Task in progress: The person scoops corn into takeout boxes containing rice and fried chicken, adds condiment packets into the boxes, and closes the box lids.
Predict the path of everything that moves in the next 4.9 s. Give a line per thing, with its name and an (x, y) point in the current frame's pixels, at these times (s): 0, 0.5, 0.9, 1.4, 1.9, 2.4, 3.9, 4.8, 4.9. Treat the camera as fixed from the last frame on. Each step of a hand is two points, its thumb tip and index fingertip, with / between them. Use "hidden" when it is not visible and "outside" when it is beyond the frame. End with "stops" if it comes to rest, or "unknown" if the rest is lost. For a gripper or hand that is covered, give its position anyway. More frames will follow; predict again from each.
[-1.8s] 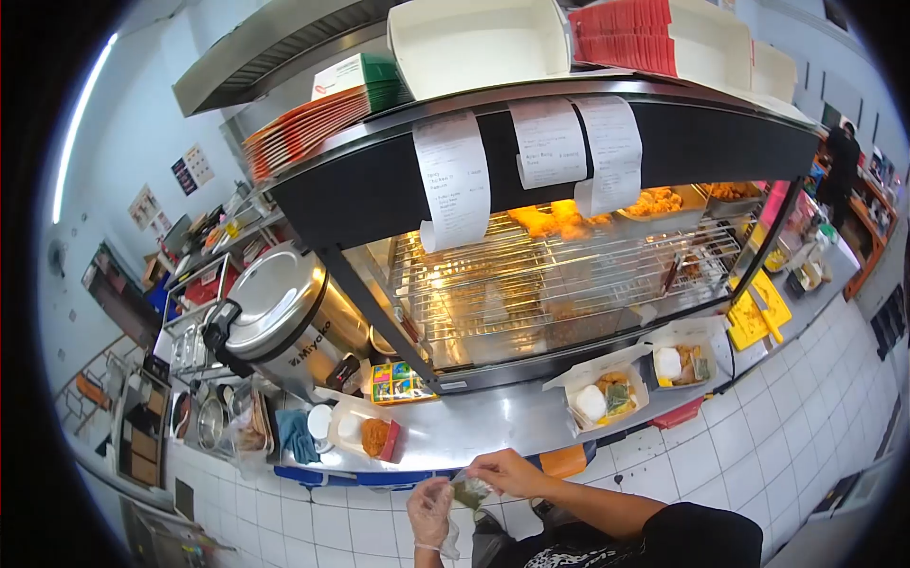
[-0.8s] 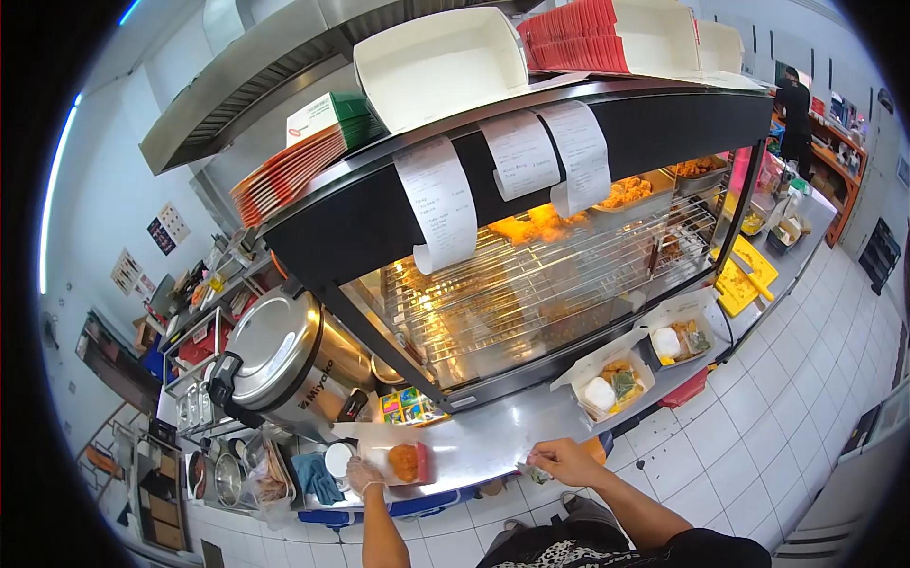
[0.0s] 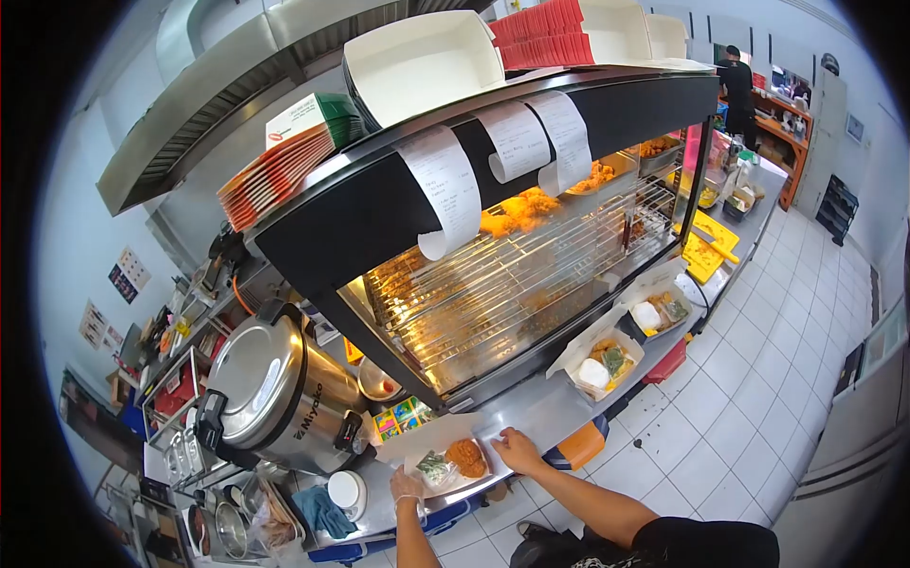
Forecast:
small plastic bag of greens: (432, 466) (460, 473) (521, 477) (589, 442) (583, 432) (575, 438) (655, 429) (651, 423) (660, 420)
red takeout box with rice and chicken cutlet: (446, 466) (478, 473) (548, 476) (614, 445) (607, 438) (601, 438) (686, 430) (681, 424) (690, 421)
left hand: (415, 472)/(406, 463) (441, 472)/(437, 470) (498, 477)/(496, 470) (567, 442)/(564, 430) (557, 425)/(567, 417) (560, 439)/(558, 427) (651, 429)/(646, 420) (611, 418)/(644, 416) (636, 418)/(652, 415)
right hand: (492, 441)/(501, 433) (508, 448)/(509, 442) (577, 449)/(573, 440) (656, 425)/(644, 417) (648, 429)/(642, 414) (640, 422)/(631, 408) (710, 403)/(696, 394) (708, 400)/(692, 387) (715, 398)/(698, 386)

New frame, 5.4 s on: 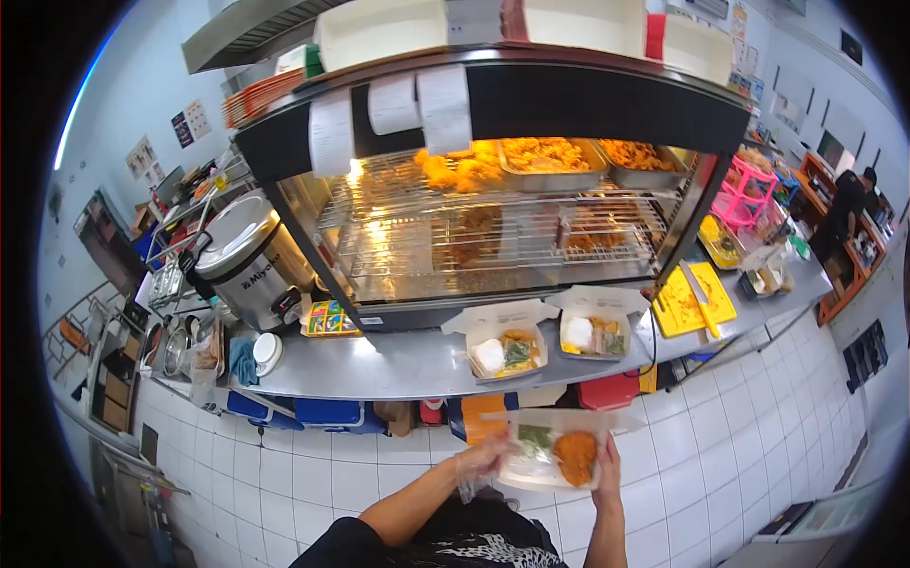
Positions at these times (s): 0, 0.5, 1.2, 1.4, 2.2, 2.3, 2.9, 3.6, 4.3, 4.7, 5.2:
small plastic bag of greens: (535, 440) (518, 376) (723, 347) (749, 317) (743, 237) (740, 239) (758, 255) (756, 268) (759, 285) (743, 306) (742, 301)
red takeout box with rice and chicken cutlet: (555, 453) (522, 400) (705, 379) (727, 348) (719, 261) (717, 264) (735, 275) (733, 287) (738, 302) (727, 322) (715, 329)
red sauce packet: hidden hidden hidden hidden hidden hidden hidden (778, 164) (805, 152) (729, 311) (719, 330)
left hand: (517, 442)/(527, 436) (512, 384)/(517, 365) (722, 348)/(722, 352) (749, 319)/(749, 324) (747, 237)/(739, 235) (746, 242)/(735, 238) (765, 255)/(749, 253) (763, 269)/(748, 266) (765, 286)/(753, 283) (749, 308)/(739, 306) (738, 310)/(730, 306)
right hand: (595, 445)/(595, 429) (583, 386)/(581, 377) (789, 370)/(773, 367) (811, 354)/(803, 353) (815, 203)/(815, 201) (808, 189)/(808, 188) (783, 171)/(783, 172) (778, 174)/(778, 167) (808, 160)/(806, 158) (786, 255)/(785, 248) (776, 275)/(777, 276)

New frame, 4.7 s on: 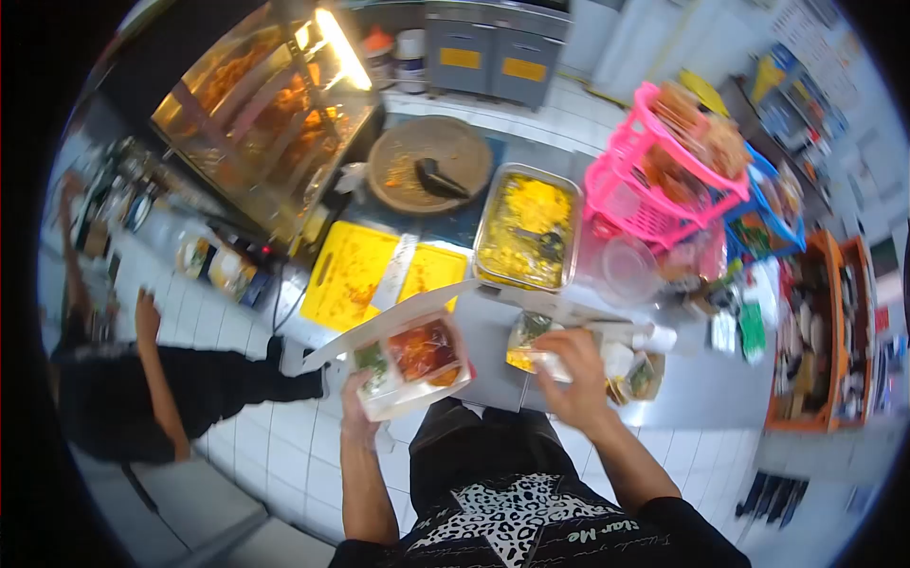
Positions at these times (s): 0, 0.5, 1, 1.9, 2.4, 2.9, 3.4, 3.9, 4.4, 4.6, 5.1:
small plastic bag of greens: (371, 364) (416, 355) (455, 347) hidden hidden hidden hidden hidden hidden hidden hidden
red takeout box with rice and chicken cutlet: (411, 362) (390, 356) (471, 359) (527, 346) stops
red sauce packet: (422, 349) (378, 361) (462, 363) (531, 352) stops
curled white order receipt: hidden hidden hidden (99, 137) (99, 137) (99, 137) (99, 130) (212, 247) (215, 251) (218, 248) (212, 240)
takeout box with rice, chicken, corn and greens: (537, 342) (553, 346) (593, 359) (620, 368) stops
takeout box with rice, chicken and condiments: (630, 373) (631, 370) (662, 376) (679, 378) stops
left hand: (365, 375)/(376, 357) (354, 360)/(375, 345) (450, 361)/(462, 348) (397, 440)/(393, 434) (338, 539)/(339, 538) (310, 514)/(312, 514) (293, 487)/(296, 485) (264, 465)/(270, 464) (266, 468)/(268, 466) (271, 472)/(274, 472) (280, 476)/(280, 471)
right hand: (544, 363)/(548, 348) (598, 363)/(605, 366) (636, 373)/(639, 373) (529, 407)/(535, 402) (281, 475)/(282, 466) (117, 295)/(111, 275) (80, 166)/(81, 146) (202, 259)/(199, 236) (199, 250)/(208, 244) (205, 248)/(209, 245) (196, 257)/(199, 236)

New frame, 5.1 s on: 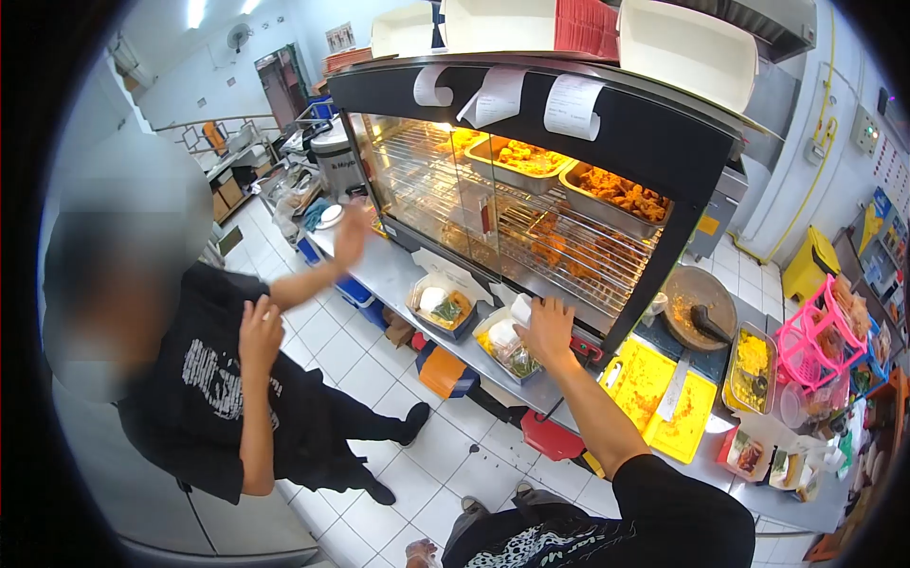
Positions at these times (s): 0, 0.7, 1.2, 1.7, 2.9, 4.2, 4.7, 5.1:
curled white order receipt: (522, 308) (528, 309) (528, 309) (528, 309) (528, 309) (528, 309) (528, 309) (567, 321)
long white order receipt: (495, 97) (448, 355) (803, 428) hidden (772, 420) stops
orange Mang Katsu meal box: (442, 305) (442, 305) (442, 305) (442, 305) (433, 302) (425, 296) stops
left hand: (436, 547)/(435, 541) (445, 527)/(446, 530) (486, 456)/(488, 457) (478, 463)/(475, 466) (419, 284)/(419, 275) (400, 298)/(416, 289) (405, 292)/(417, 273) (494, 310)/(507, 296)
right hand: (521, 321)/(534, 302) (493, 372)/(490, 365) (797, 439)/(809, 424) (780, 430)/(784, 429) (438, 307)/(462, 304) (425, 316)/(425, 296) (464, 306)/(480, 301) (553, 324)/(569, 316)

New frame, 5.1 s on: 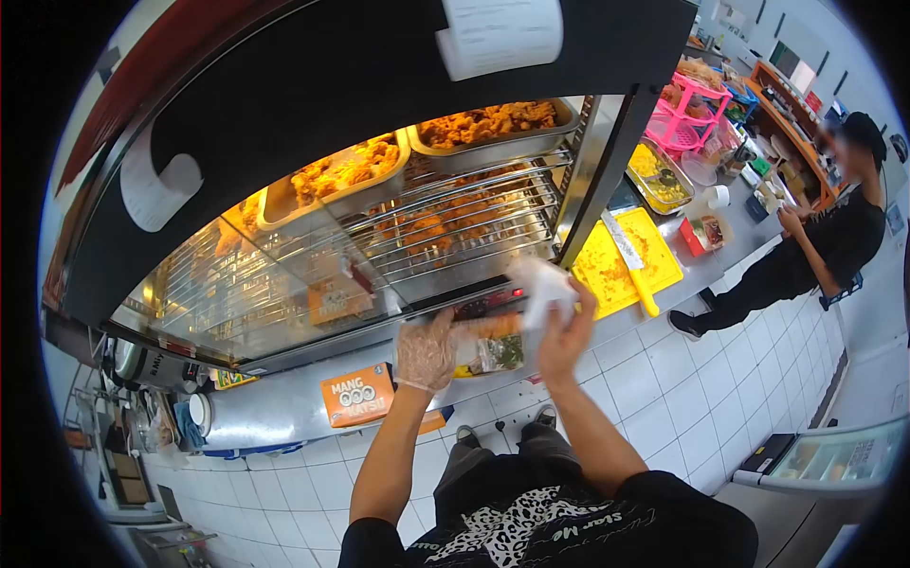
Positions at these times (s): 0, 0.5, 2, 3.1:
curled white order receipt: (546, 291) (541, 316) (505, 321) (499, 336)
orange Mang Katsu meal box: (486, 348) (475, 352) (474, 356) (453, 361)
left hand: (452, 347)/(447, 322) (460, 351)/(438, 335) (468, 391)/(468, 357) (404, 389)/(391, 375)
right hand: (544, 308)/(555, 288) (507, 341)/(521, 321) (501, 366)/(497, 334) (474, 357)/(469, 350)

